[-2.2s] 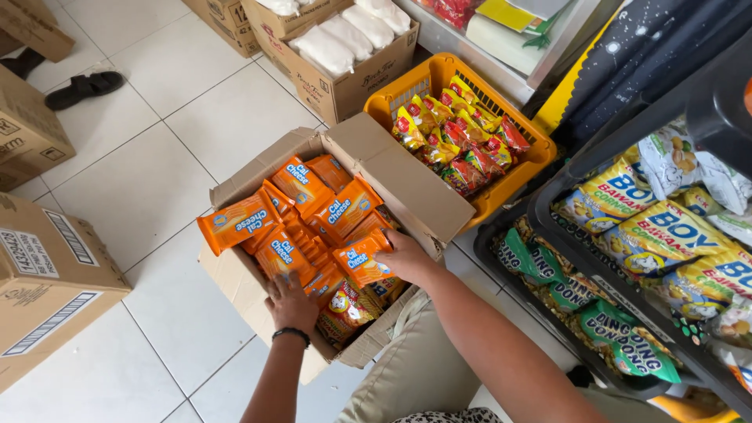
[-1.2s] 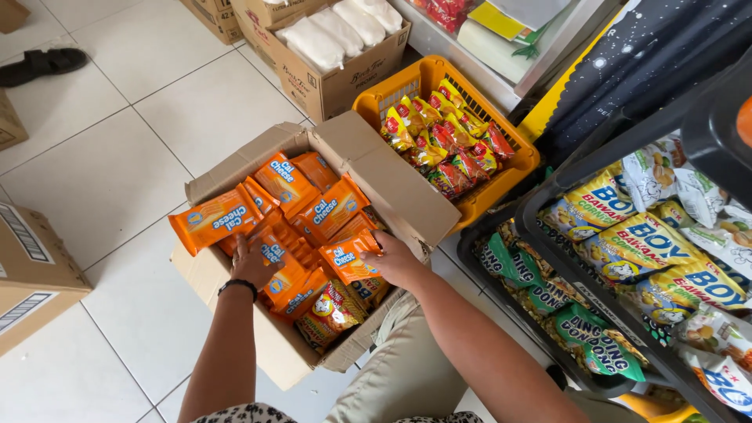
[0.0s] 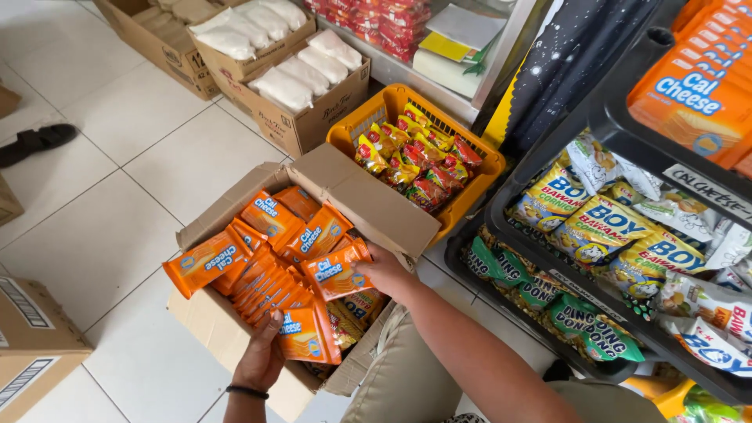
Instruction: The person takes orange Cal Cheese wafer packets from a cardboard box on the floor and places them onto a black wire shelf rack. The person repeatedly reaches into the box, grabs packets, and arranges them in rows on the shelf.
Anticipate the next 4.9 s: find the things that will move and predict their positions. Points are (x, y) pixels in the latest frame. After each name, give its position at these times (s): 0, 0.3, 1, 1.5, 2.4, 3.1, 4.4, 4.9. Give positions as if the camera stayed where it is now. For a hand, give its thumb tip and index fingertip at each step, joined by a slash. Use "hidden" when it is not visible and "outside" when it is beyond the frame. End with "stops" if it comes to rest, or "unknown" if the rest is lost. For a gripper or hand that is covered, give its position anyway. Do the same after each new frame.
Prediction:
orange Cal Cheese wafer packet: (338, 270) (349, 261) (639, 278) outside outside outside outside outside
orange Cal Cheese wafer packet: (305, 333) (335, 301) (533, 295) outside outside outside outside outside
left hand: (280, 311)/(289, 298) (302, 294)/(305, 278) (496, 274)/(495, 248) outside outside outside outside outside
right hand: (353, 264)/(351, 250) (372, 261)/(366, 246) (661, 305)/(647, 271) outside outside outside outside outside

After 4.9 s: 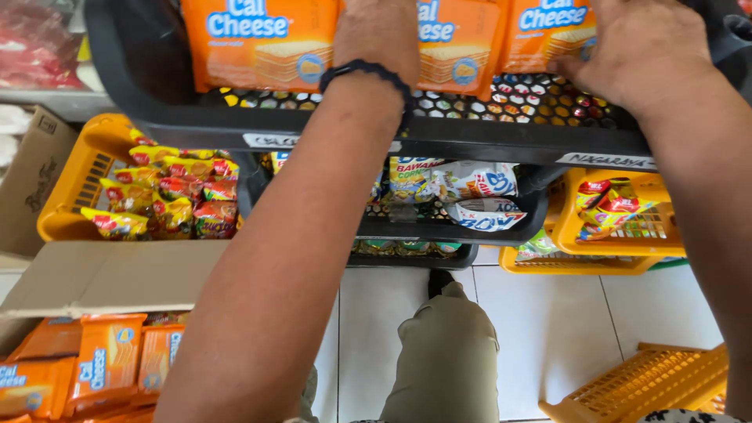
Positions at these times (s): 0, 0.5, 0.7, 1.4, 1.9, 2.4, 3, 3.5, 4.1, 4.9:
orange Cal Cheese wafer packet: (557, 27) (544, 54) (544, 54) hidden hidden hidden hidden hidden hidden hidden
orange Cal Cheese wafer packet: (435, 45) (453, 58) (453, 58) hidden hidden hidden hidden hidden hidden hidden
orange Cal Cheese wafer packet: hidden hidden hidden hidden hidden outside (142, 403) (157, 391) (121, 402) (195, 374)
left hand: (397, 25)/(403, 4) (383, 50)/(386, 33) (248, 237)/(238, 236) outside outside outside outside outside outside outside/(86, 418)
right hand: (556, 68)/(594, 7) (484, 107)/(488, 38) (375, 182)/(361, 136) outside (170, 417)/(166, 418) (157, 418)/(139, 382) (152, 394)/(148, 364) (172, 378)/(159, 347) (139, 374)/(147, 345) (232, 345)/(235, 309)

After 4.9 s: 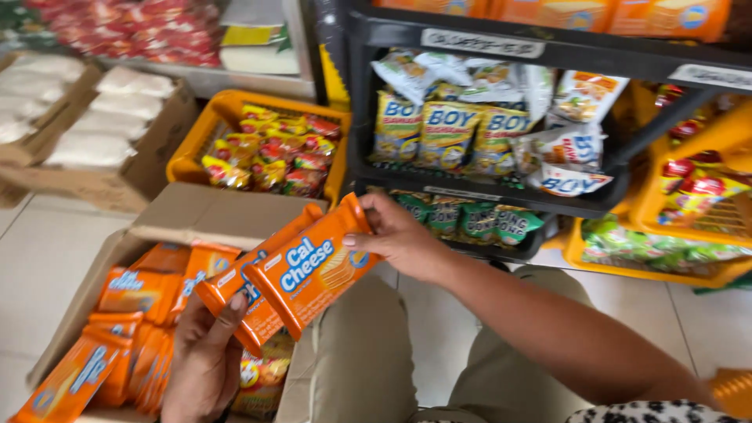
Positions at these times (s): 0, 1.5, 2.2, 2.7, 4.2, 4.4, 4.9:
orange Cal Cheese wafer packet: (315, 261) outside (665, 16) (670, 1) hidden hidden hidden
orange Cal Cheese wafer packet: (256, 291) (525, 16) (541, 12) (542, 10) hidden hidden hidden
left hand: (237, 301)/(236, 276) (495, 5)/outside (506, 47)/outside (509, 39)/outside (249, 349)/(246, 346) (215, 369)/(204, 358) (223, 371)/(200, 366)
right hand: (347, 241)/(349, 217) outside (668, 52)/outside (667, 45)/outside (246, 332)/(243, 330) (249, 334)/(248, 333) (258, 327)/(258, 327)

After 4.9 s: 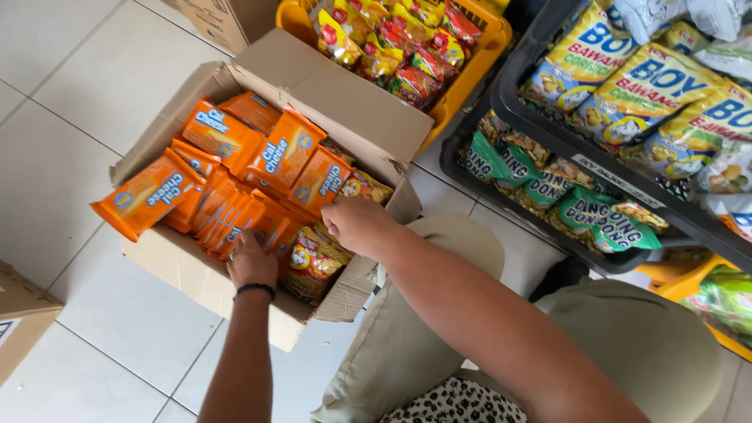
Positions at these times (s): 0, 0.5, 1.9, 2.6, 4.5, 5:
orange Cal Cheese wafer packet: (275, 233) (311, 219) (317, 187) (452, 168) outside outside
orange Cal Cheese wafer packet: hidden hidden (270, 211) (382, 198) outside outside
left hand: (277, 250)/(256, 236) (294, 217)/(292, 202) (259, 206)/(253, 192) (373, 189)/(375, 156) outside outside
right hand: (334, 228)/(334, 228) (323, 203)/(331, 169) (337, 177)/(332, 161) (519, 143)/(507, 140) outside outside

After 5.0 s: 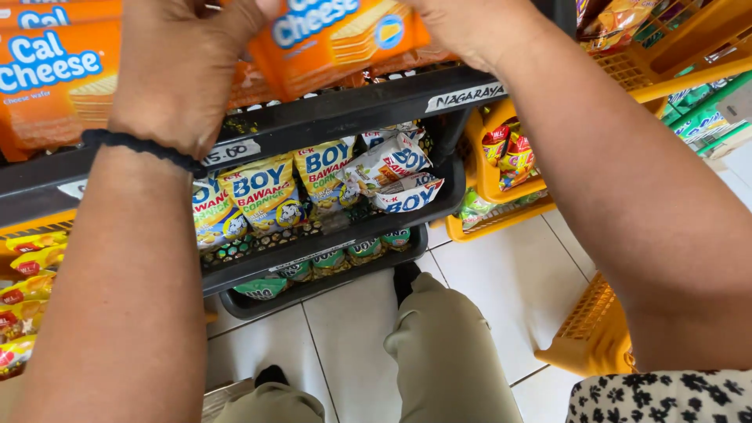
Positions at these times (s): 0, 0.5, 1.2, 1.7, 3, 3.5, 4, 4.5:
orange Cal Cheese wafer packet: (417, 49) (416, 29) (427, 24) (415, 36) hidden hidden hidden hidden
orange Cal Cheese wafer packet: (335, 33) (282, 42) (287, 47) hidden hidden hidden hidden hidden
left hand: outside (279, 31)/(271, 12) (278, 30)/(263, 15) (290, 82)/(281, 83) outside outside outside outside
right hand: outside/(385, 2) (427, 25)/(452, 14) (439, 33)/(459, 9) (395, 15)/(402, 28) outside outside outside outside

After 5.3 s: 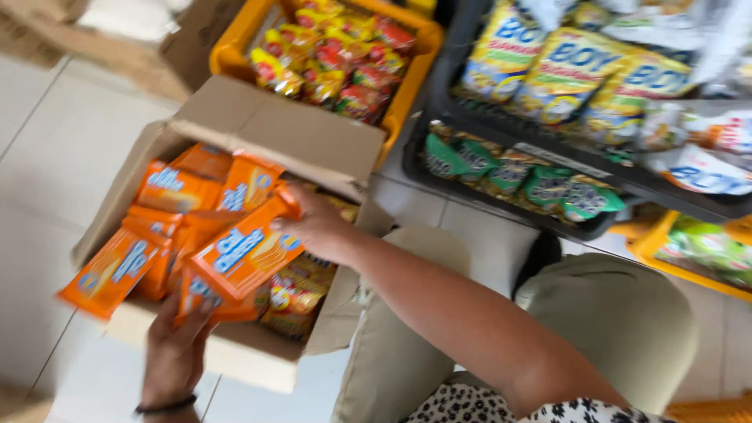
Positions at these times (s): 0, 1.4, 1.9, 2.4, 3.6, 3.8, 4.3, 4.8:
orange Cal Cheese wafer packet: (247, 247) hidden outside outside hidden hidden hidden hidden
orange Cal Cheese wafer packet: (219, 291) hidden outside outside outside hidden hidden hidden

